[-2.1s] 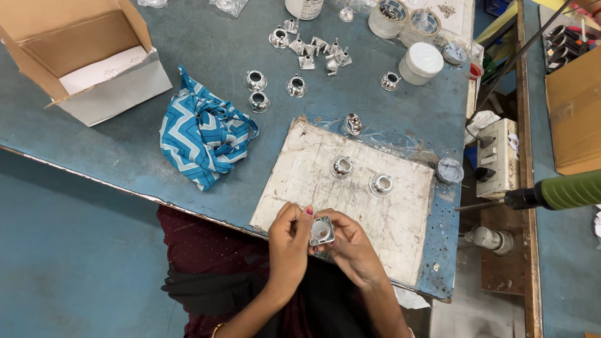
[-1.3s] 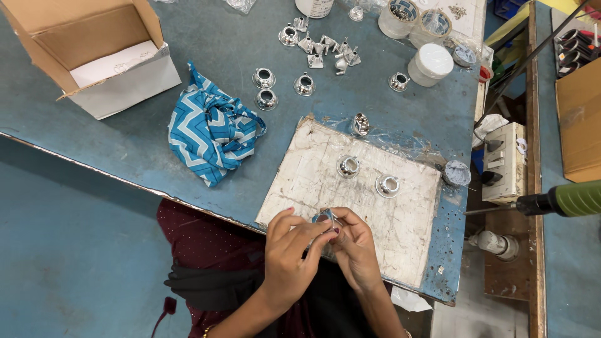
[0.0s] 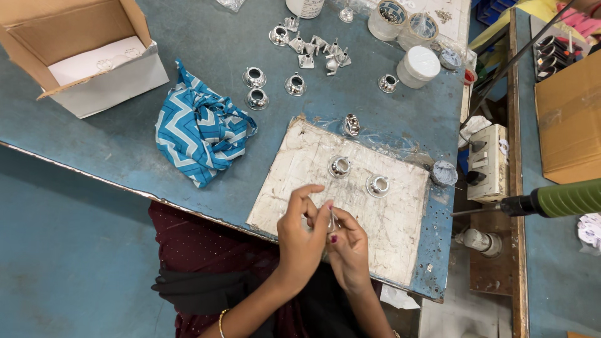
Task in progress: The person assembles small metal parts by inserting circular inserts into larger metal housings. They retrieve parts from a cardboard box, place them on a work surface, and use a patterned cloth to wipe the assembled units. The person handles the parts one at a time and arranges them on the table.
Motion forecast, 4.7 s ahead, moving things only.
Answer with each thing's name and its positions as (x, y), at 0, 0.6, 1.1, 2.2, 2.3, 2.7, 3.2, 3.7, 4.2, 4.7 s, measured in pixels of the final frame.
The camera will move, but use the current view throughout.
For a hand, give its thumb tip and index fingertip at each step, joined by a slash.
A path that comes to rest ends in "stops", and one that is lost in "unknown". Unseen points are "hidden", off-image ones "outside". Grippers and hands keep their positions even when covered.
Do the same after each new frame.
square metal bracket: (332, 222) (362, 224) (368, 220) (336, 223) (336, 223) (337, 218) (336, 223) (336, 227) (334, 220) (336, 225)
left hand: (329, 206)/(320, 189) (323, 239)/(319, 182) (331, 238)/(327, 181) (335, 241)/(331, 182) (333, 240)/(330, 183) (332, 238)/(336, 190) (333, 237)/(341, 212) (337, 241)/(342, 219) (338, 233)/(335, 209) (332, 221)/(339, 207)
right hand: (331, 233)/(328, 205) (379, 228)/(367, 208) (360, 231)/(362, 206) (335, 238)/(336, 213) (334, 234)/(336, 210) (335, 231)/(336, 210) (333, 238)/(345, 216) (334, 242)/(342, 222) (353, 233)/(351, 208) (344, 232)/(343, 210)

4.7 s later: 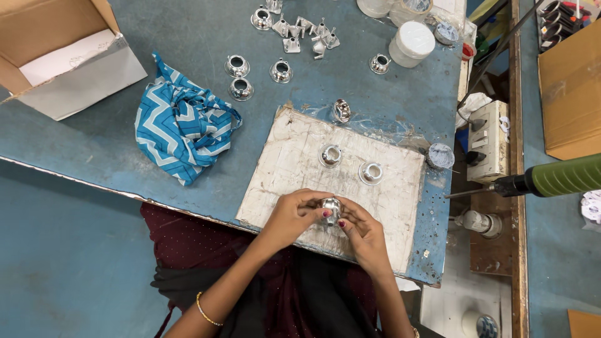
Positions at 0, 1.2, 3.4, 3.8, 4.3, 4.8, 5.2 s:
square metal bracket: (332, 214) (331, 199) hidden hidden hidden hidden hidden
round chrome housing: (330, 206) (332, 192) hidden hidden hidden hidden hidden
round chrome housing: (241, 88) (241, 88) (241, 88) (241, 88) (246, 117) (270, 109) (299, 218)
round chrome housing: (281, 71) (281, 71) (281, 71) (281, 71) (270, 92) (283, 95) (329, 195)
bunch of small metal brackets: (298, 30) (298, 30) (320, 85) (312, 84) stops
left hand: (326, 211)/(333, 196) (324, 201)/(329, 182) (319, 94)/(324, 80) (237, 85)/(246, 69) (246, 103)/(264, 82) (263, 98)/(273, 90) (305, 199)/(322, 182)
right hand: (340, 221)/(338, 199) (338, 209)/(339, 185) unknown

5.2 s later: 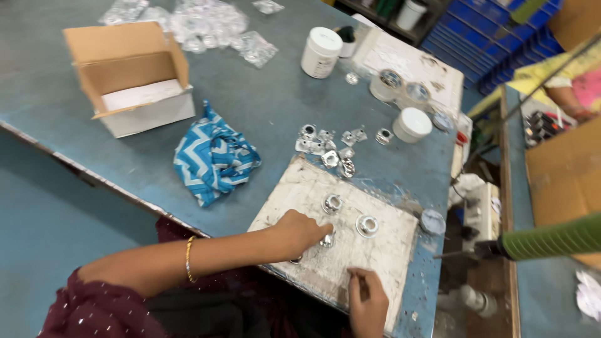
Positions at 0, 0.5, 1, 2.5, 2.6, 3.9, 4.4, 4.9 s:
round chrome housing: hidden (296, 220) (311, 208) stops
round chrome housing: (366, 226) (366, 226) (362, 233) (364, 255) (364, 255) (364, 255) (358, 215) (362, 218)
round chrome housing: (347, 169) (347, 169) (347, 169) (353, 184) (347, 213) (358, 268) (360, 259) (362, 250)
round chrome housing: hidden hidden hidden (345, 163) (344, 167) (290, 248) (321, 263) (321, 263)
left hand: (303, 244)/(322, 230) (290, 230)/(311, 207) (303, 218)/(319, 205) (327, 177)/(336, 170) (327, 174)/(329, 170) (294, 245)/(296, 233) (266, 205)/(275, 185) (123, 107)/(119, 90)
right hand: (355, 278)/(354, 271) (357, 239)/(365, 229) (368, 248)/(371, 241) (346, 201)/(355, 191) (340, 232)/(347, 220) (342, 276)/(352, 273) (346, 222)/(355, 216) (385, 276)/(384, 271)

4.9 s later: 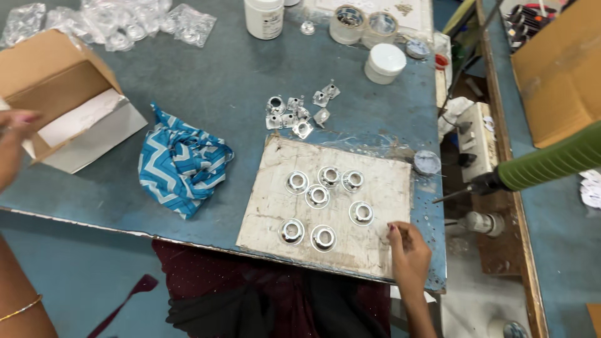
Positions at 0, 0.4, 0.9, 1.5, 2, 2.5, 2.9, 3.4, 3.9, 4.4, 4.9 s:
open cardboard box: (68, 105) (64, 104) (75, 96) (90, 110) (102, 105) (97, 108) stops
bunch of clear round inserts: hidden hidden hidden hidden hidden hidden hidden (129, 85) (118, 90) (119, 127) (115, 104)
left hand: (64, 139)/(51, 122) (68, 131)/(59, 127) (74, 138)/(26, 115) (123, 158)/(40, 154) (137, 155)/(61, 149) (133, 158)/(57, 151) (131, 159)/(54, 152) stops
right hand: (391, 227)/(389, 223) (395, 230)/(394, 226) (369, 181)/(366, 176) (111, 88)/(103, 91) (125, 99)/(112, 86) (128, 89)/(114, 87) (163, 110)/(147, 104) (134, 98)/(133, 90) (103, 85)/(95, 85) (122, 138)/(115, 130) (97, 101)/(104, 98)

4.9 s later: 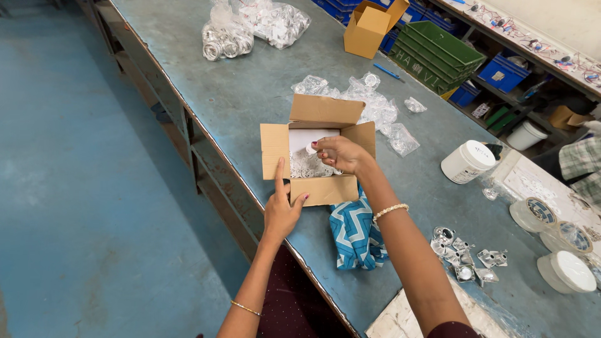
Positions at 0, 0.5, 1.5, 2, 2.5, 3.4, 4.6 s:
open cardboard box: (316, 151) (316, 152) (331, 150) stops
bunch of clear round inserts: (321, 153) (304, 160) (486, 323) (410, 310) (431, 317) hidden hidden
left hand: (306, 194)/(277, 159) (306, 194)/(276, 159) (284, 169)/(269, 149) (399, 280)/(423, 280) (415, 301)/(422, 282) (425, 285)/(458, 285) (400, 269)/(415, 265)
right hand: (314, 145)/(319, 146) (296, 163)/(315, 166) (485, 300)/(469, 305) (417, 312)/(414, 286) (468, 308)/(461, 294) (433, 333)/(444, 305) (422, 265)/(418, 253)

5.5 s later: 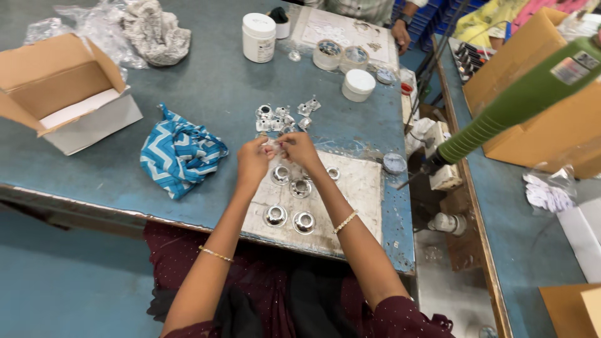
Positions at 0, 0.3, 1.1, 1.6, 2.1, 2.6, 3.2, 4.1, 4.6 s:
round chrome housing: (275, 216) (275, 216) (275, 216) (276, 217) (278, 222) stops
round chrome housing: (303, 223) (303, 223) (303, 223) (313, 211) (318, 205) stops
clear round insert: hidden (287, 146) (325, 218) (312, 230) (297, 225) (291, 230) (286, 229) (284, 225) (283, 224)
left hand: (272, 151)/(269, 136) (253, 134)/(262, 132) (273, 212)/(268, 176) (282, 237)/(269, 188) (285, 243)/(273, 187) (286, 245)/(273, 188) (283, 233)/(278, 187) (279, 228)/(280, 209) (264, 228)/(262, 215)
right hand: (278, 141)/(272, 139) (286, 144)/(286, 148) (328, 218)/(322, 204) (316, 228)/(313, 220) (303, 224)/(301, 220) (298, 228)/(295, 224) (295, 230)/(302, 234) (299, 159)/(299, 151) (281, 240)/(282, 210)

